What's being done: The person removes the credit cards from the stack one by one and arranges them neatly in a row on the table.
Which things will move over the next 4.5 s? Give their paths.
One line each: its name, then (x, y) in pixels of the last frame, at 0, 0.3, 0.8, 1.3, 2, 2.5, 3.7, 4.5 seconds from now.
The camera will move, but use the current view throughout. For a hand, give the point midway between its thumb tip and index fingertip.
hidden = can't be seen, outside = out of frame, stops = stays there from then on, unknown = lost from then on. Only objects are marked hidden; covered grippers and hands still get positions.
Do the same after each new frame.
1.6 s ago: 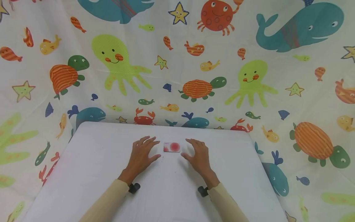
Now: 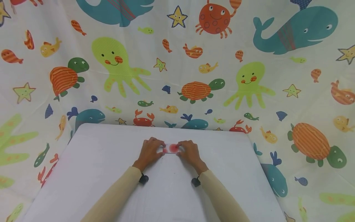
white and pink card: (171, 149) (171, 148) (171, 148) (171, 147) (163, 150) (158, 152) (146, 157) (136, 160)
left hand: (162, 149) (162, 149) (162, 149) (162, 149) (154, 151) (148, 154) (134, 159) (125, 161)
right hand: (173, 149) (173, 149) (174, 149) (173, 149) (166, 151) (161, 153) (149, 158) (140, 162)

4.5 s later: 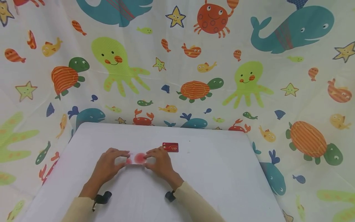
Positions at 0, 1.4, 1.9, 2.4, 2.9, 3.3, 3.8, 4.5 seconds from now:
white and pink card: (136, 158) (120, 163) (117, 165) stops
left hand: (124, 160) (109, 166) (105, 168) (104, 169) (104, 169) (104, 166) (110, 158) (123, 154)
right hand: (139, 160) (123, 165) (119, 166) (117, 168) (117, 168) (121, 166) (126, 163) (139, 158)

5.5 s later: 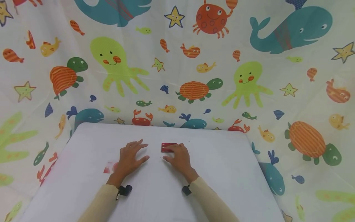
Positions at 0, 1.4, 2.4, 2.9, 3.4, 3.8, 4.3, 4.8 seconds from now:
left hand: (145, 151) (156, 150) (160, 148) (160, 148) (159, 148) (159, 148) (158, 149) (156, 150)
right hand: (161, 152) (171, 149) (171, 148) (170, 148) (170, 148) (170, 149) (169, 149) (168, 151)

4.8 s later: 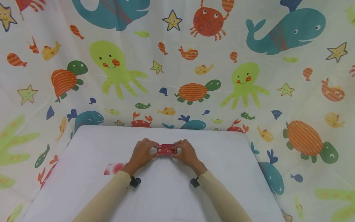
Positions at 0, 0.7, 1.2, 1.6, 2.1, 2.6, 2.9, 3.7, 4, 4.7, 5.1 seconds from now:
red VIP card: (167, 149) (162, 153) (160, 155) (158, 157) (155, 159) (151, 161) (150, 161) (146, 165) (144, 166) (141, 169) (139, 170)
left hand: (156, 151) (152, 154) (150, 157) (147, 159) (144, 161) (140, 163) (138, 164) (134, 167) (132, 169) (129, 171) (128, 172)
right hand: (167, 152) (164, 155) (162, 157) (160, 159) (157, 161) (153, 163) (151, 164) (147, 167) (145, 169) (142, 171) (140, 172)

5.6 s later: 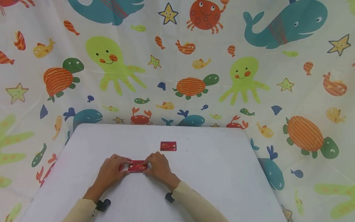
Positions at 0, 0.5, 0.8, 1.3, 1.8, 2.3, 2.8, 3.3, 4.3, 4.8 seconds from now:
left hand: (127, 168) (127, 168) (127, 168) (128, 165) (133, 161) (141, 157) (147, 155) (152, 154) (157, 149) (158, 147)
right hand: (138, 168) (139, 168) (139, 168) (141, 166) (147, 161) (154, 157) (161, 155) (167, 153) (170, 148) (170, 146)

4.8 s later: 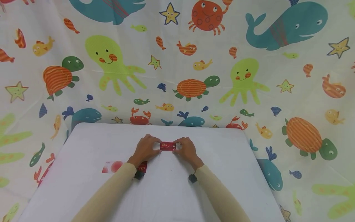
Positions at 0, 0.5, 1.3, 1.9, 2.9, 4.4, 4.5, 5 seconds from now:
red VIP card: (168, 146) (168, 146) (167, 147) (166, 150) (163, 155) (159, 164) stops
left hand: (158, 147) (159, 146) (159, 148) (157, 151) (154, 156) (149, 166) stops
right hand: (170, 147) (169, 146) (169, 148) (168, 151) (165, 156) (160, 165) stops

